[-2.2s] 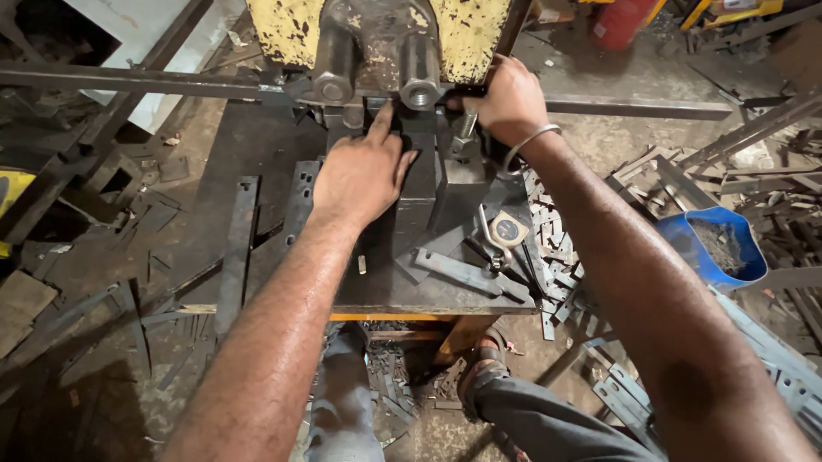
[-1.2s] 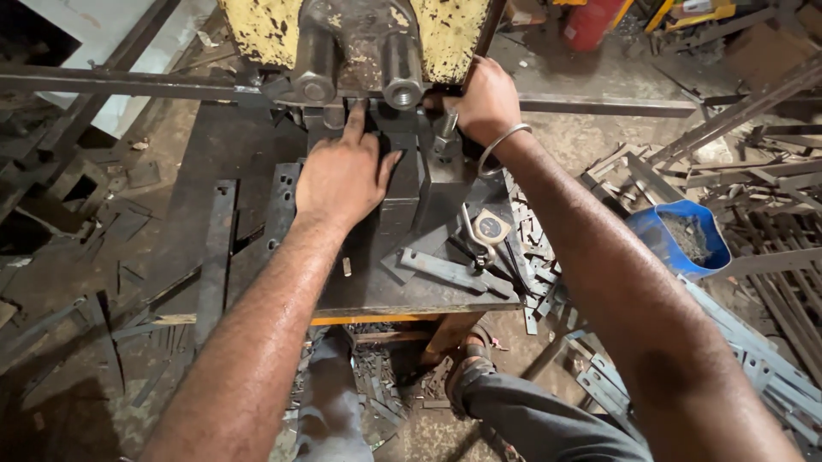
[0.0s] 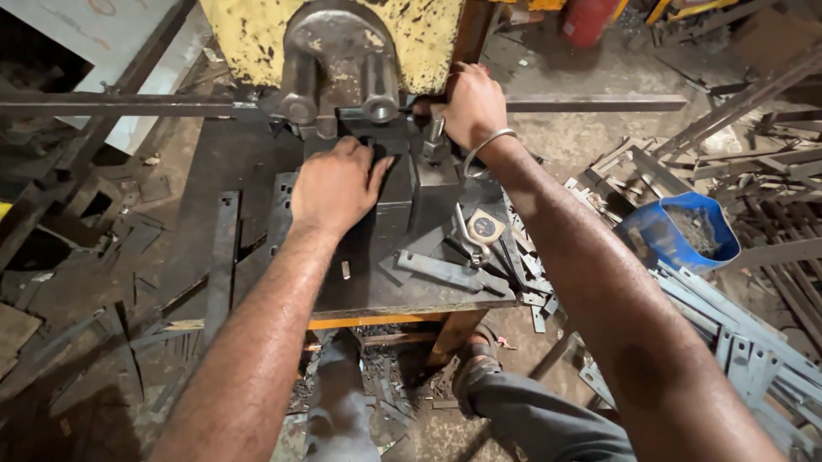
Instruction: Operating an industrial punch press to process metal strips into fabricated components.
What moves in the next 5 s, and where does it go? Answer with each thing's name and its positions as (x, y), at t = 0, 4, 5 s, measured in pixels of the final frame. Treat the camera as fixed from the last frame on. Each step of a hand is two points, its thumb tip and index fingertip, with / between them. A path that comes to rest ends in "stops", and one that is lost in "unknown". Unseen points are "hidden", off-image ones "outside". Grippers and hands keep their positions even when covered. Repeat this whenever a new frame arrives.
flat gray metal strip: hidden (713, 398) (502, 112)
right hand: (420, 107)/(436, 80) (705, 389)/(720, 380) (522, 143)/(528, 111)

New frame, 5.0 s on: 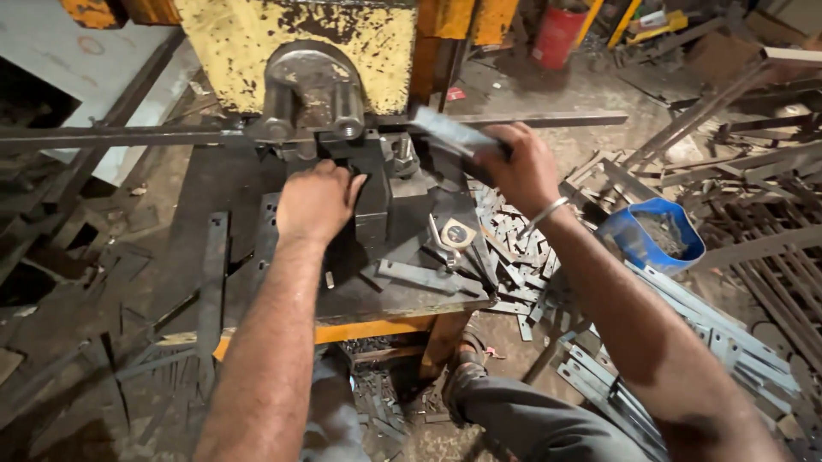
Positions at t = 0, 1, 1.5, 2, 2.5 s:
flat gray metal strip: (460, 136) (389, 127) (385, 131) (344, 137) (385, 130)
right hand: (479, 161)/(481, 134) (402, 130)/(405, 115) (399, 132)/(417, 114) (397, 132)/(401, 111) (400, 132)/(404, 111)

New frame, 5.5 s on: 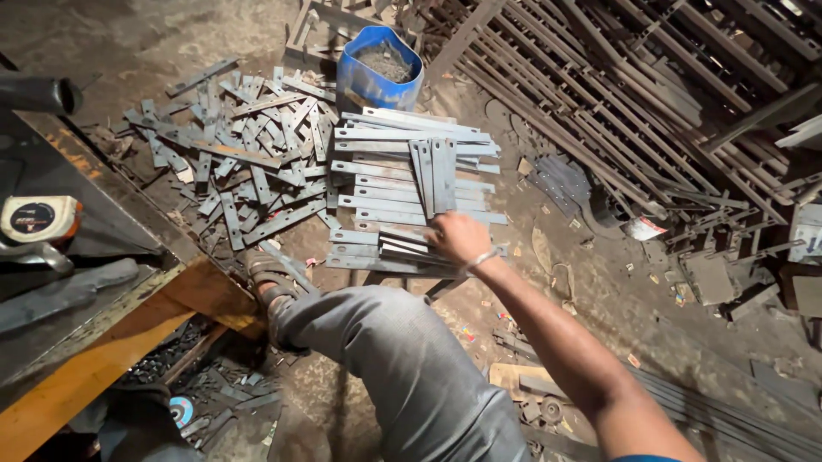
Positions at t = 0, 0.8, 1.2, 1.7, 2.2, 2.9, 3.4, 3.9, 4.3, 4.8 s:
flat gray metal strip: (417, 237) (332, 210) (123, 192) outside outside outside outside outside outside outside
right hand: (429, 229)/(441, 228) (350, 240)/(346, 205) (177, 220)/(128, 170) (9, 109)/outside outside outside outside outside outside outside

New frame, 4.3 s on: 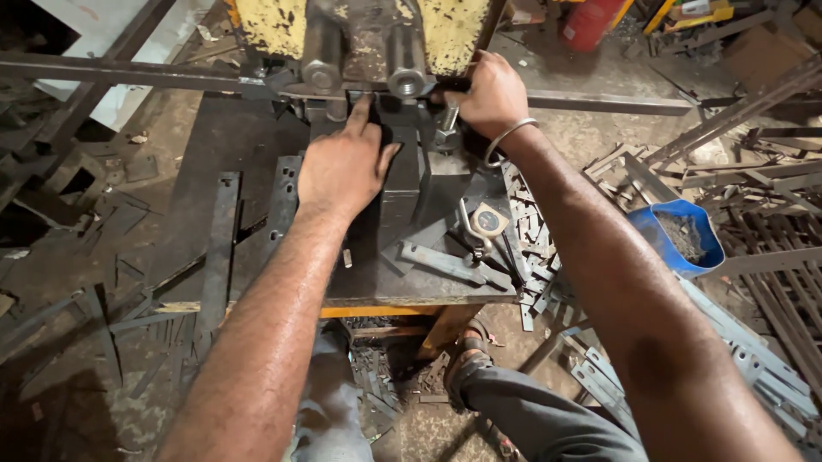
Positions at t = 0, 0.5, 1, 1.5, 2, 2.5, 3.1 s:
flat gray metal strip: (434, 87) (426, 90) (413, 89) (427, 100) (424, 100) (427, 95) (482, 98)
right hand: (438, 99)/(463, 78) (434, 99)/(455, 78) (426, 100)/(454, 79) (432, 100)/(450, 76) (431, 102)/(458, 82) (433, 103)/(454, 76) (495, 121)/(506, 99)

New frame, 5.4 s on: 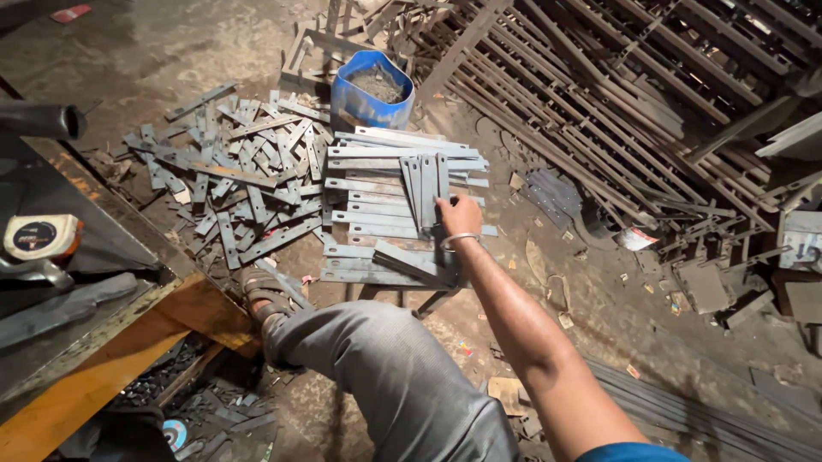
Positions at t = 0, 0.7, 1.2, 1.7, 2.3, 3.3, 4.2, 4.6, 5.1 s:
flat gray metal strip: hidden (405, 257) (167, 155) outside outside outside outside outside outside
right hand: (439, 198)/(452, 203) (412, 270)/(420, 258) (224, 183)/(204, 149) outside outside outside outside outside outside

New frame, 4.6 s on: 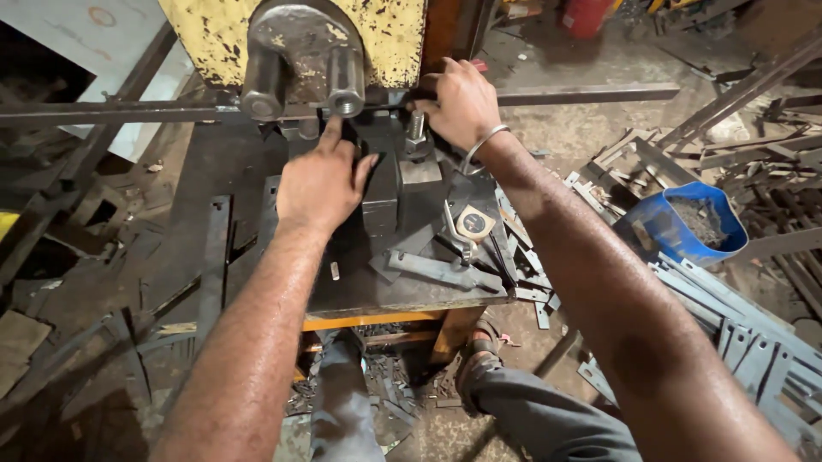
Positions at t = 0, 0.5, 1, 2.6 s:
flat gray metal strip: (392, 98) (385, 98) (400, 94) (468, 111)
right hand: (413, 106)/(425, 81) (410, 106)/(420, 80) (416, 103)/(433, 81) (492, 125)/(500, 109)

